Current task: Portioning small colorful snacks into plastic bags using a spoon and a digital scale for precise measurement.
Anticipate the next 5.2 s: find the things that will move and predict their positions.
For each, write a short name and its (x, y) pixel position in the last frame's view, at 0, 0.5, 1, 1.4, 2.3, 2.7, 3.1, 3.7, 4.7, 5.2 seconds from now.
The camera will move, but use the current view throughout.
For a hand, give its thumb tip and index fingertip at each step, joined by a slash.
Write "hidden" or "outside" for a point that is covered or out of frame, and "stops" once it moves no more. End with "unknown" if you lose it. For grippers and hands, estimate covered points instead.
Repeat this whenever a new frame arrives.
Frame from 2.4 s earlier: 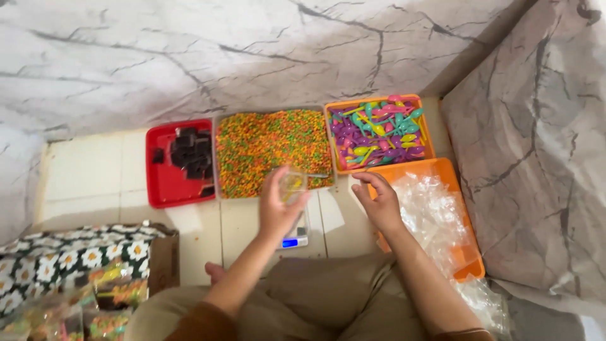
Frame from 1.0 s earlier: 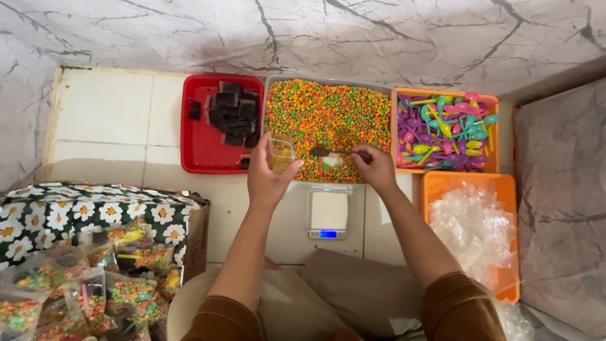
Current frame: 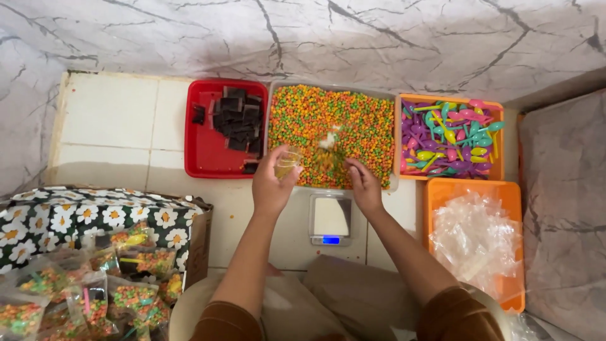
metal spoon: (343, 161) (341, 169) (358, 157) (357, 151) (346, 168) (347, 148) (365, 145) (349, 173) (375, 147) (358, 153)
clear plastic zip bag: (287, 164) (294, 164) (304, 165) (303, 160) (298, 157) (306, 162) (296, 153) stops
left hand: (303, 169)/(286, 147) (311, 177)/(287, 143) (317, 181)/(298, 146) (320, 176)/(293, 140) (314, 167)/(288, 138) (323, 176)/(297, 138) (314, 162)/(286, 135) (313, 162)/(281, 135) (313, 162)/(290, 137) (316, 162)/(288, 136)
right hand: (353, 168)/(345, 159) (358, 166)/(348, 165) (388, 151)/(375, 154) (386, 151)/(372, 150) (376, 165)/(364, 165) (381, 135)/(368, 141) (393, 146)/(383, 144) (367, 171)/(356, 171) (404, 149)/(393, 147) (375, 162)/(370, 156)

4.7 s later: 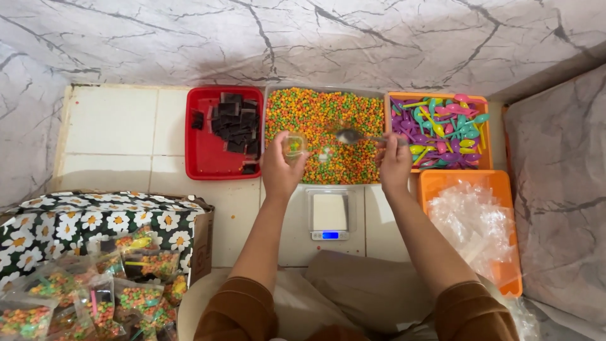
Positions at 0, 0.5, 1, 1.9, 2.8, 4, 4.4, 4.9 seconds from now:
metal spoon: (367, 138) (352, 146) (337, 161) (340, 137) (349, 158) stops
clear plastic zip bag: (294, 149) (294, 148) (293, 147) (301, 150) (329, 290) (322, 226) (321, 211) (321, 211)
left hand: (309, 154)/(286, 132) (312, 155)/(284, 131) (311, 154)/(284, 130) (319, 160)/(291, 130) (320, 306)/(340, 217) (305, 219)/(296, 208) (303, 202)/(293, 196) (282, 194)/(279, 189)
right hand: (395, 138)/(385, 137) (369, 153)/(364, 148) (354, 160)/(346, 158) (369, 135)/(356, 136) (354, 267)/(353, 249) (398, 258)/(399, 246) (386, 243)/(385, 232) (390, 240)/(388, 231)

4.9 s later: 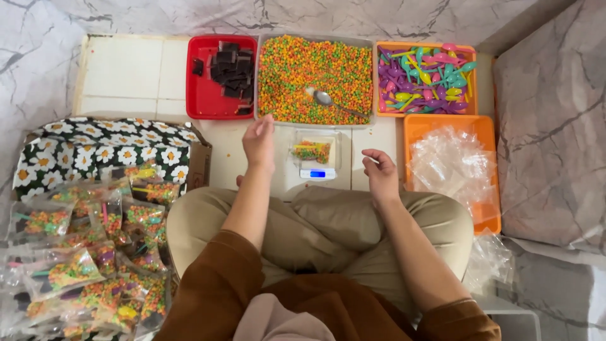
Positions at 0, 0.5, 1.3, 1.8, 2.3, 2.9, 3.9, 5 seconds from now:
clear plastic zip bag: (311, 152) (311, 152) (311, 152) (310, 149) (272, 113) (274, 88) (287, 97) (339, 207)
dark chocolate sachet: hidden hidden hidden hidden hidden (234, 92) (263, 89) (344, 226)
left hand: (271, 119)/(269, 117) (239, 140)/(238, 147) (286, 154)/(275, 152) (295, 143)/(293, 143) (268, 115)/(266, 114) (249, 112)/(253, 102) (259, 91)/(263, 83) (345, 229)/(332, 190)
right hand: (366, 161)/(364, 153) (362, 165)/(364, 164) (371, 160)/(365, 163) (351, 158)/(351, 156) (258, 132)/(275, 88) (258, 91)/(272, 73) (270, 107)/(280, 81) (319, 215)/(361, 177)

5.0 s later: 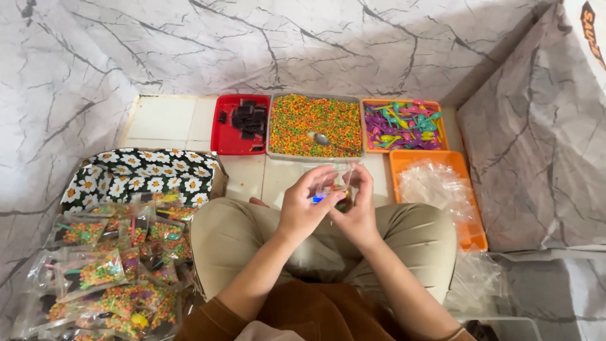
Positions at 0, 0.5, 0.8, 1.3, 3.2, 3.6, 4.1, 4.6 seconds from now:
clear plastic zip bag: (339, 192) (345, 208) (344, 208) (341, 209) (86, 217) hidden hidden hidden
left hand: (344, 196)/(333, 166) (341, 196)/(342, 190) (340, 198)/(343, 191) (341, 198)/(342, 191) (67, 226)/(64, 223) (143, 182)/(139, 170) (313, 185)/(314, 179) (304, 189)/(304, 184)
right hand: (324, 201)/(355, 165) (347, 197)/(349, 191) (347, 195)/(349, 189) (346, 196)/(347, 192) (430, 170)/(434, 161) (423, 190)/(428, 190) (471, 224)/(463, 223) (434, 200)/(448, 196)

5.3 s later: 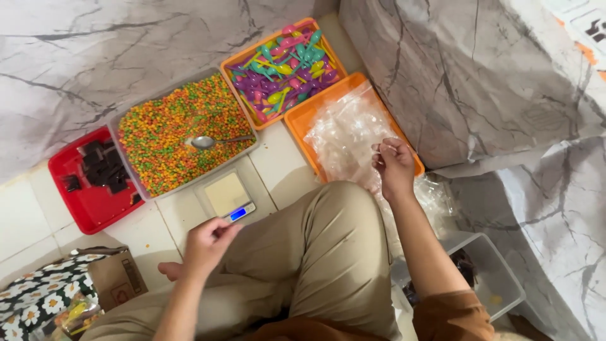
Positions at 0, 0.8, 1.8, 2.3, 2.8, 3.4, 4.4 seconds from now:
clear plastic zip bag: (371, 163) (236, 262) (234, 282) (234, 226) (235, 123) (247, 106) (120, 214)
small yellow plastic spoon: hidden hidden hidden hidden hidden (268, 82) (127, 224)
left hand: (238, 228)/(234, 231) (261, 272)/(211, 246) (221, 292)/(200, 274) (248, 229)/(237, 214) (254, 133)/(234, 108) (263, 115)/(237, 93) (149, 209)/(107, 199)
right hand: (384, 148)/(386, 143) (268, 261)/(257, 254) (257, 296)/(246, 266) (284, 212)/(278, 205) (302, 107)/(302, 106) (277, 87)/(273, 81) (252, 151)/(251, 147)

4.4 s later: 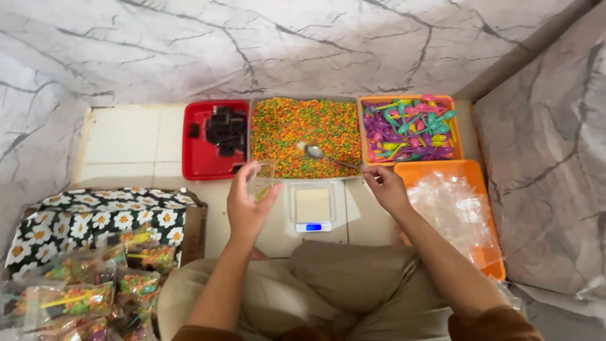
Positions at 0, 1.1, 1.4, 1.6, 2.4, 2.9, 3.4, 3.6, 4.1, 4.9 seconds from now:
metal spoon: (331, 159) (322, 130) (299, 123) (308, 157) (327, 157) (334, 155) (327, 152) (323, 150) (333, 134) (331, 150)
clear plastic zip bag: (260, 181) (257, 156) (259, 157) (261, 158) (262, 158) (271, 159) (284, 163) (286, 162) (278, 154) (282, 157)
left hand: (284, 189)/(257, 163) (274, 157)/(248, 144) (276, 159)/(251, 146) (278, 161)/(252, 145) (281, 162)/(255, 147) (284, 165)/(264, 144) (296, 175)/(277, 150) (300, 173)/(279, 147) (295, 161)/(269, 139) (296, 167)/(275, 142)
right hand: (363, 178)/(363, 174) (325, 123)/(325, 122) (310, 126)/(300, 116) (327, 162)/(308, 148) (334, 160)/(331, 154) (337, 152)/(333, 151) (344, 142)/(336, 146) (337, 132)/(330, 139) (345, 128)/(339, 129) (351, 137)/(341, 142)

